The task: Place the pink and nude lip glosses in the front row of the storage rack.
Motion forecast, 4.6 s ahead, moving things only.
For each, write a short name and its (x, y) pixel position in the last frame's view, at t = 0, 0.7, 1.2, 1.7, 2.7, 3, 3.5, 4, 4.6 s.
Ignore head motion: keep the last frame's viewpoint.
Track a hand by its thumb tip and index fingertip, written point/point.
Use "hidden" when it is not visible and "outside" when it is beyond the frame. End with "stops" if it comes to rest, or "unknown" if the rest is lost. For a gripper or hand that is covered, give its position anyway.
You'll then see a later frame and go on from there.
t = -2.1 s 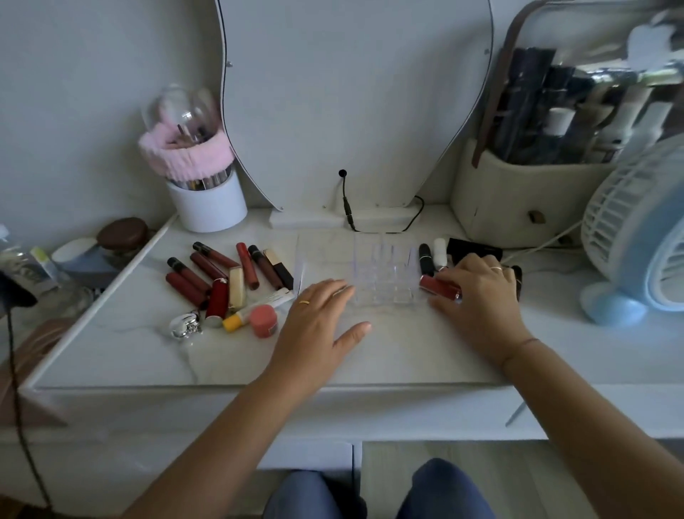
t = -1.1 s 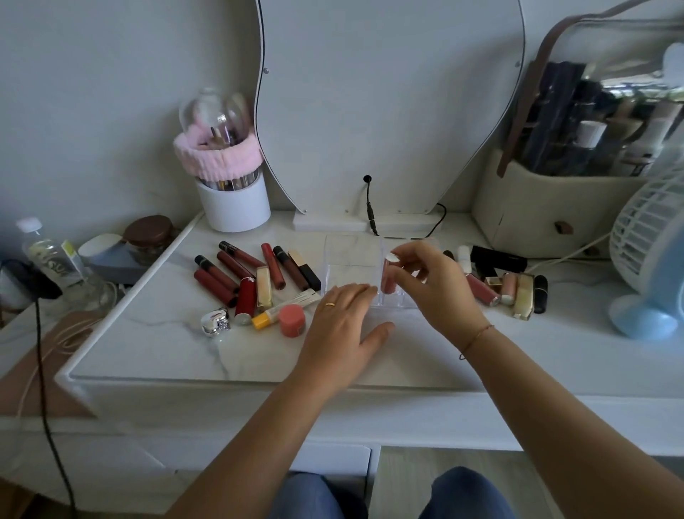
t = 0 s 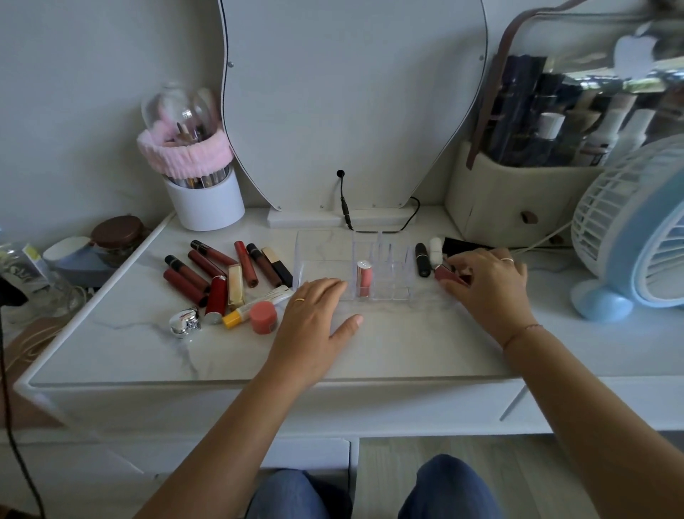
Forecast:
rose pink lip gloss with silver cap: (449, 276) (424, 255) (385, 268) (382, 276) stops
gold lipstick tube: (491, 285) (491, 285) (491, 285) (491, 285) (481, 305) (472, 301) (461, 308) (459, 271) (407, 209)
right hand: (443, 272)/(449, 264) (424, 265)/(418, 237) (387, 263)/(384, 245) (379, 270)/(380, 250) (458, 328)/(469, 283) (451, 323)/(463, 282) (452, 327)/(440, 293) (446, 269)/(444, 260) (410, 196)/(412, 191)

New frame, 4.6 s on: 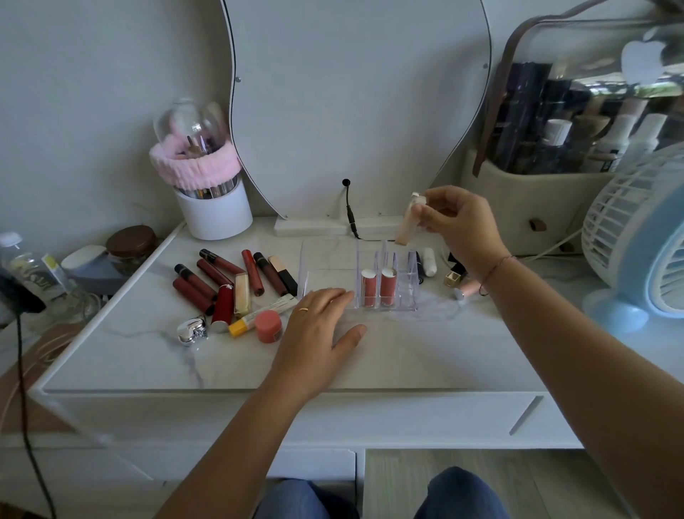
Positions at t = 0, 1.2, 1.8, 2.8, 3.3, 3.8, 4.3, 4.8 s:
gold lipstick tube: (409, 219) (411, 242) stops
black bullet lipstick: (518, 301) (518, 301) (518, 307) (417, 245) (411, 262) stops
nude lip gloss with silver cap: (467, 289) (467, 289) (467, 289) (467, 289) (467, 289) (460, 292) (454, 294) (441, 290)
right hand: (414, 205)/(417, 200) (502, 287)/(511, 267) (486, 312)/(496, 278) (418, 227)/(414, 216) (414, 244)/(417, 233) (454, 285)/(477, 282) (449, 299)/(457, 289) (440, 294)/(443, 278)

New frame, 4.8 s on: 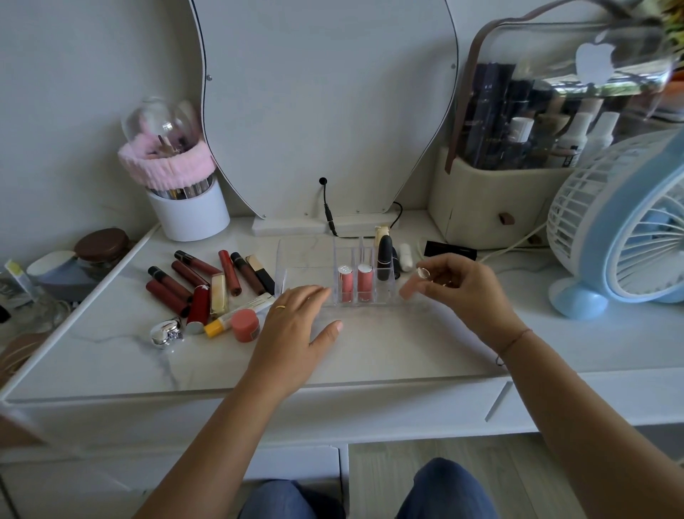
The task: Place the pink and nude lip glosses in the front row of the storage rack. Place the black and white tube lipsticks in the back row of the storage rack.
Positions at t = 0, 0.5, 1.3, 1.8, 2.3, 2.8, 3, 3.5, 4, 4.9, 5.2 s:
nude lip gloss with silver cap: (414, 282) (395, 267) (398, 268) (385, 272) (384, 284) stops
black and gold square lipstick: hidden hidden hidden hidden hidden (430, 271) (426, 278) (401, 218) (363, 245) (364, 254) (364, 254)
right hand: (414, 287)/(417, 271) (397, 258)/(399, 249) (398, 269)/(403, 253) (387, 266)/(386, 247) (415, 266)/(422, 245) (433, 276)/(423, 261) (429, 288)/(428, 262) (414, 205)/(417, 187) (365, 230)/(365, 220) (419, 231)/(420, 220) (443, 257)/(436, 245)

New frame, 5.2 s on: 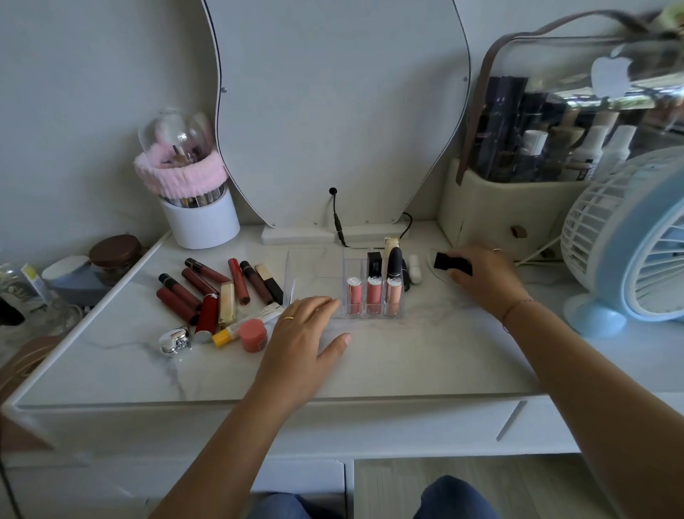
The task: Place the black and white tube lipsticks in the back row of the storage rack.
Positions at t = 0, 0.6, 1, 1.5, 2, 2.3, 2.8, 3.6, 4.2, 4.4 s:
long black rectangular lipstick: (454, 263) (450, 234) (357, 219) (348, 227) (348, 252) (350, 247) stops
white bullet lipstick: (415, 269) (415, 269) (415, 269) (415, 269) (415, 269) (415, 269) (414, 268) (401, 220) (354, 262) (354, 264)
right hand: (453, 269)/(446, 257) (439, 212)/(442, 204) (369, 207)/(371, 199) (356, 214)/(359, 204) (351, 246)/(354, 236) (356, 236)/(360, 229) (404, 260)/(415, 255) (401, 211)/(398, 205) (349, 263)/(351, 250) (349, 259)/(349, 251)

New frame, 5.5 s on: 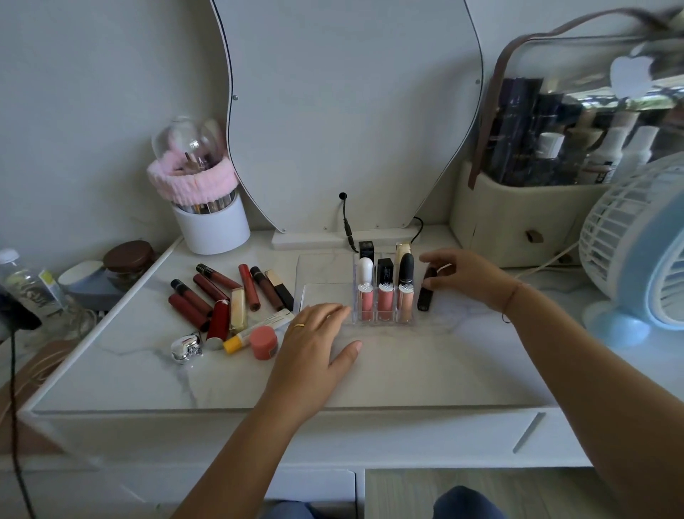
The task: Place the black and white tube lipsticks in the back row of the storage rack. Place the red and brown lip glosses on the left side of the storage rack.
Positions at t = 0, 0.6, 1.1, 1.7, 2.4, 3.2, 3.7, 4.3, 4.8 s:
black bullet lipstick: (426, 288) (413, 205) (379, 242) (375, 250) stops
all-red lip gloss tube: (189, 312) (189, 312) (189, 312) (189, 312) (189, 312) (189, 312) (191, 310) (192, 280) (304, 249)
left hand: (358, 337)/(349, 300) (358, 336)/(349, 301) (358, 335)/(348, 299) (357, 242)/(354, 228) (315, 245)/(316, 232) (215, 347)/(209, 318) (208, 300)/(187, 306) (196, 269)/(184, 249) (309, 241)/(307, 216)
right hand: (424, 284)/(419, 260) (419, 190)/(419, 175) (382, 227)/(378, 218) (375, 241)/(371, 235) (358, 223)/(358, 209) (257, 341)/(254, 316) (284, 334)/(287, 310) (378, 304)/(416, 264) (385, 305)/(403, 273)

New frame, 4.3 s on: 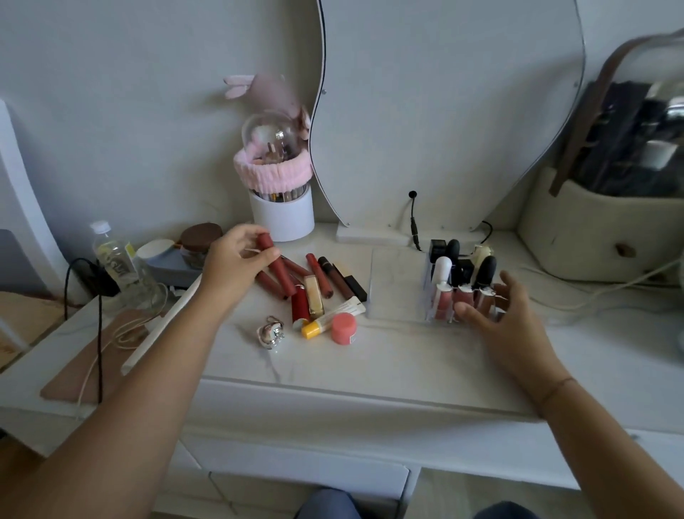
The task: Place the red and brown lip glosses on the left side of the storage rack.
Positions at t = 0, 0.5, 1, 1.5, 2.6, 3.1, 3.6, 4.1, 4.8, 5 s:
all-red lip gloss tube: (277, 263) (383, 243) (377, 256) stops
red-brown lip gloss with black cap: (268, 284) (268, 284) (268, 284) (268, 284) (389, 195) (392, 249) stops
dark red lip gloss with black cap: (284, 273) (284, 273) (284, 273) (284, 273) (284, 273) (284, 273) (284, 273) (284, 273) (275, 275) (259, 285)
left hand: (278, 254)/(271, 233) (388, 236)/(387, 211) (385, 249)/(379, 226) (288, 220)/(277, 220) (382, 167)/(378, 153) (400, 229)/(397, 215) (402, 233)/(397, 215) (281, 258)/(263, 264) (281, 262)/(259, 267) (262, 268)/(257, 266)
right hand: (455, 304)/(495, 268) (461, 306)/(481, 276) stops

